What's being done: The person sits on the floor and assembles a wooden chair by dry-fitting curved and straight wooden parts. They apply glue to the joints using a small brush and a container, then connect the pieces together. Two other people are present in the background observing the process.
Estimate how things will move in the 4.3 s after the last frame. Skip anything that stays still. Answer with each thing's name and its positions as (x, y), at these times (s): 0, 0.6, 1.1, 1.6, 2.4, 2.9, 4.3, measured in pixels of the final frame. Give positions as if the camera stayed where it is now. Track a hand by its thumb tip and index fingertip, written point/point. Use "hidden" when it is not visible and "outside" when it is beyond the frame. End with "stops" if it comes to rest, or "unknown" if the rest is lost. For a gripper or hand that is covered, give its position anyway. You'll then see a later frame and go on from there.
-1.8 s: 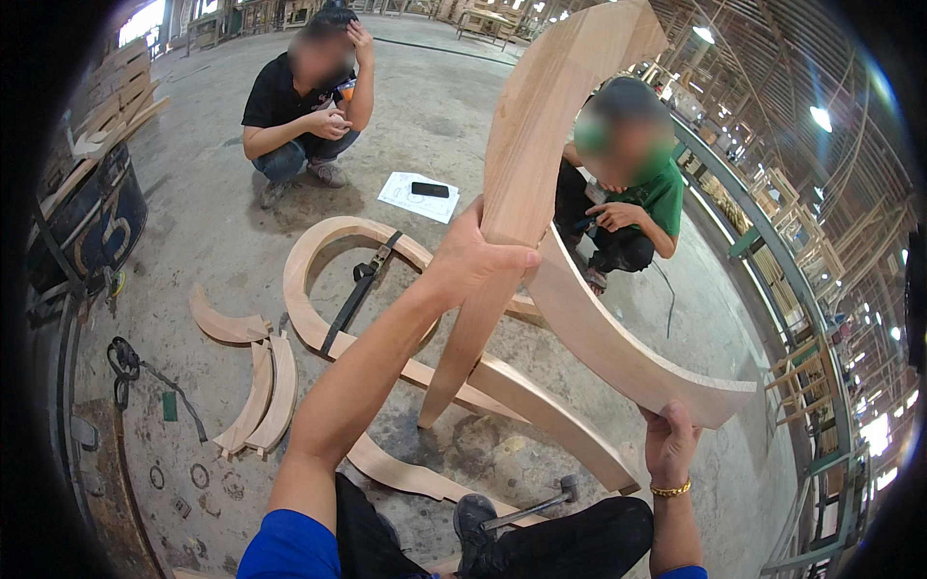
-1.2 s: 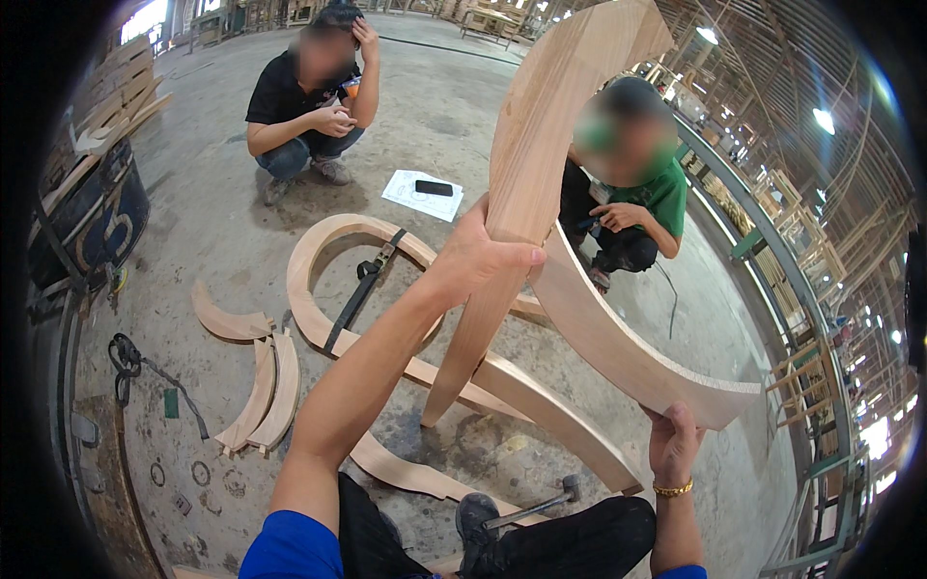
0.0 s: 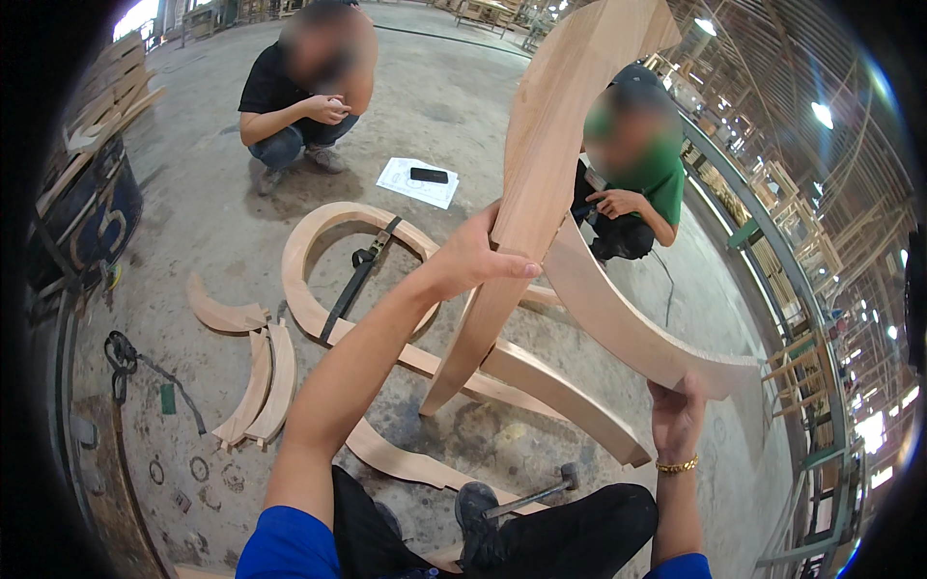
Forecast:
long curved wooden chair leg: (524, 232) (541, 232) (536, 232) (527, 220) (493, 200) (469, 196) (342, 200)
wide curved wooden rail: (630, 336) (644, 336) (640, 331) (640, 316) (612, 318) (594, 303) (602, 338)
curved wooden rail with tenons: (569, 398) (581, 398) (580, 398) (574, 396) (563, 396) (553, 390) (489, 363)
left hand: (545, 265)/(530, 209) (554, 257)/(543, 210) (546, 251)/(540, 206) (542, 247)/(534, 200) (508, 158)/(491, 169) (480, 146)/(474, 163) (321, 145)/(353, 156)
right hand: (689, 378)/(691, 354) (710, 371)/(713, 352) (703, 370)/(708, 351) (723, 346)/(712, 334) (668, 377)/(681, 312) (649, 360)/(663, 304) (659, 350)/(649, 346)

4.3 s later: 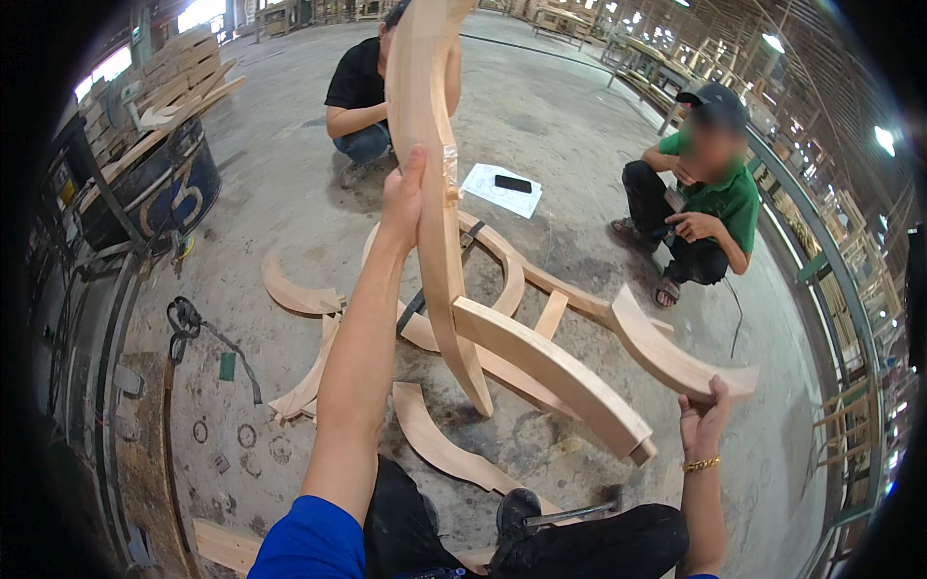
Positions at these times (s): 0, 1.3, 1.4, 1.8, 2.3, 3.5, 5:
long curved wooden chair leg: (432, 195) (450, 184) (451, 181) (505, 212) (516, 204) (634, 264) (649, 280)
wide curved wooden rail: (666, 359) (691, 457) stops
curved wooden rail with tenons: (558, 369) (563, 378) (564, 378) (606, 347) (609, 342) (646, 421) (643, 449)
left hand: (415, 140)/(444, 155) (443, 140)/(465, 151) (445, 139)/(469, 152) (520, 144)/(506, 153) (524, 152)/(505, 164) (658, 302)/(621, 280) (650, 328)/(631, 283)
right hand: (718, 378)/(709, 372) (598, 508)/(599, 515) (593, 504)/(595, 511) (601, 467)/(599, 474) (601, 372)/(623, 343) (631, 432)/(637, 408) (628, 457)/(620, 446)

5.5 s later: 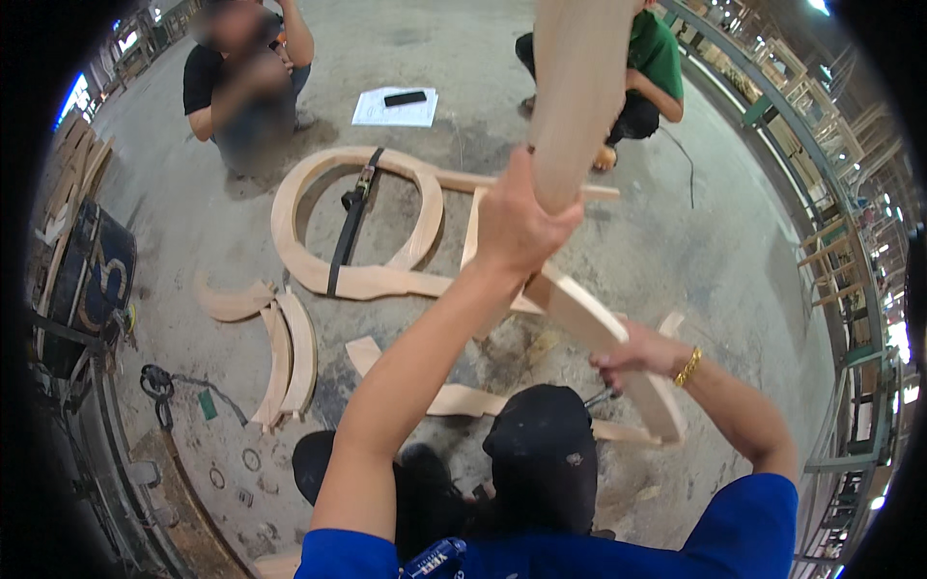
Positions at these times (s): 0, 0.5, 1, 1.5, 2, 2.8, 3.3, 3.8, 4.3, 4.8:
long curved wooden chair leg: (562, 152) (603, 135) (565, 135) (486, 113) (487, 116) (439, 156) (451, 169) (533, 222) (729, 345) (692, 451)
curved wooden rail with tenons: (611, 345) (632, 341) (638, 330) (634, 323) (660, 309) (646, 323) (654, 313) stops
long curved wooden chair leg: (481, 404) (481, 404) (481, 404) (481, 404) (481, 404) (481, 404) (481, 404) (481, 404) (481, 404) (515, 416)
left hand: (584, 198)/(544, 157) (596, 204)/(562, 163) (575, 191)/(536, 153) (515, 155)/(473, 135) (513, 158)/(470, 131) (460, 162)/(439, 120) (460, 165)/(439, 130) (513, 227)/(528, 238) (539, 329)/(537, 294) (431, 425)/(445, 390)
right hand: (608, 358)/(596, 334) (615, 362)/(599, 331) (610, 352)/(593, 331) (620, 342)/(610, 330) (659, 307)/(641, 292) (647, 321)/(661, 327) (666, 361)/(682, 359) (505, 334)/(509, 291) (657, 387)/(677, 367) (643, 493)/(646, 491)

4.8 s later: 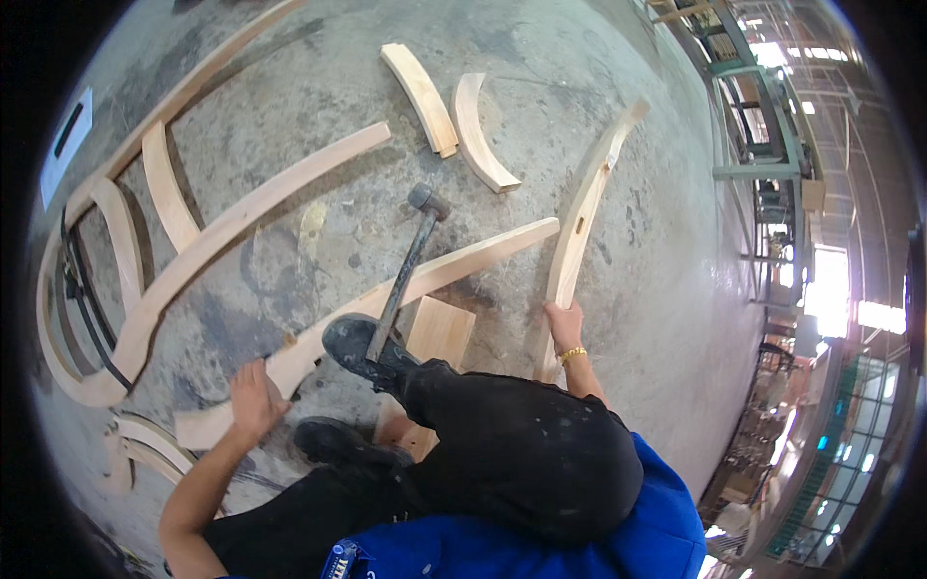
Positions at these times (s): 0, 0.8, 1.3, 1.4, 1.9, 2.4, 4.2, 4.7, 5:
long curved wooden chair leg: (348, 316) (261, 299) (148, 339) (131, 223) (596, 179) (583, 205) hidden hidden hidden
left hand: (284, 406)/(261, 366) (206, 349)/(196, 340) unknown
right hand: (546, 303)/(549, 296) (447, 287)/(446, 255) (429, 331)/(420, 293) (415, 317)/(409, 277) (524, 308)/(527, 307) (553, 286)/(564, 282) unknown

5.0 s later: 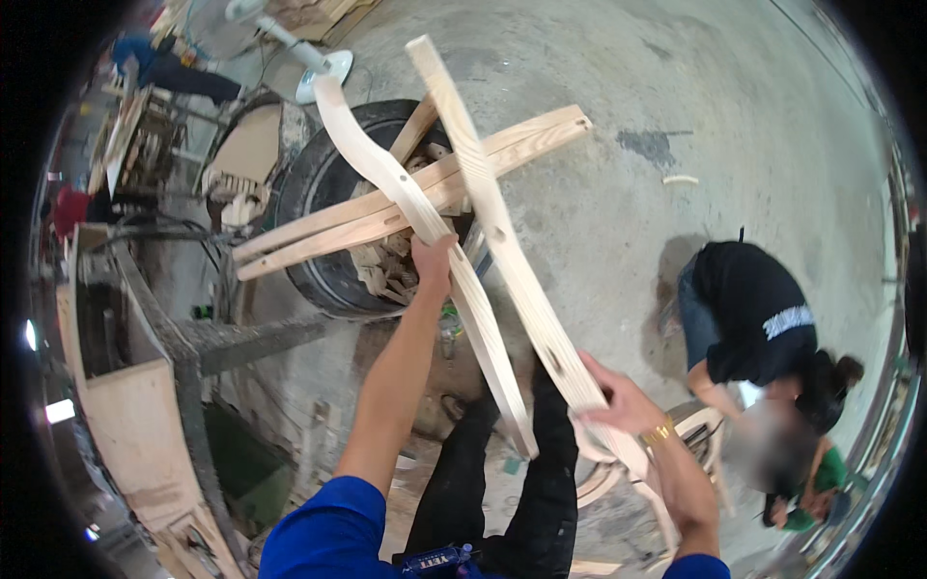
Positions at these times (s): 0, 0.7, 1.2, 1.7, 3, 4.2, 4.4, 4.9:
long pale wooden leg with holes: (442, 246) outside outside outside (623, 537) (602, 525) (601, 526) (619, 531)
long pale wooden leg with holes: (521, 282) (616, 572) outside outside (635, 537) (625, 533) (623, 533) (624, 560)
left hand: (455, 234)/(433, 228) (594, 566)/(598, 545) outside (610, 575)/(611, 567) (580, 502)/(593, 496) (574, 514)/(585, 508) (579, 517)/(592, 509) (528, 576)/(526, 563)
right hand: (577, 411)/(577, 347) (586, 578)/(617, 548) outside/(617, 577) outside/(621, 574) (624, 538)/(635, 529) (615, 540)/(627, 531) (614, 544)/(630, 531) outside/(600, 571)

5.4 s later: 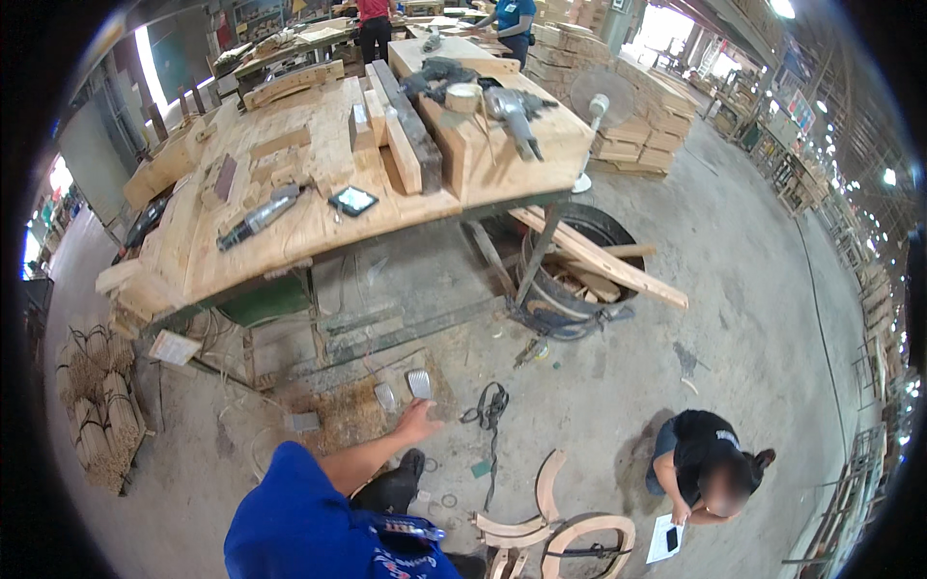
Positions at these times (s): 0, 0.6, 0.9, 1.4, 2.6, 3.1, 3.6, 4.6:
glue cup with flat handle: (463, 97) (445, 100) (459, 161) (491, 348) outside outside outside (447, 569)
thin wooden glue brush: hidden (466, 125) (508, 153) (559, 401) hidden outside outside outside
left hand: (444, 422)/(436, 399) (431, 113)/(430, 118) (407, 157)/(411, 159) (428, 283)/(440, 286) outside (492, 578)/(492, 576) (488, 573)/(488, 571) (455, 558)/(455, 554)
right hand: (515, 558)/(519, 560) (469, 148)/(461, 156) (556, 178)/(550, 174) (540, 388)/(547, 371) unknown

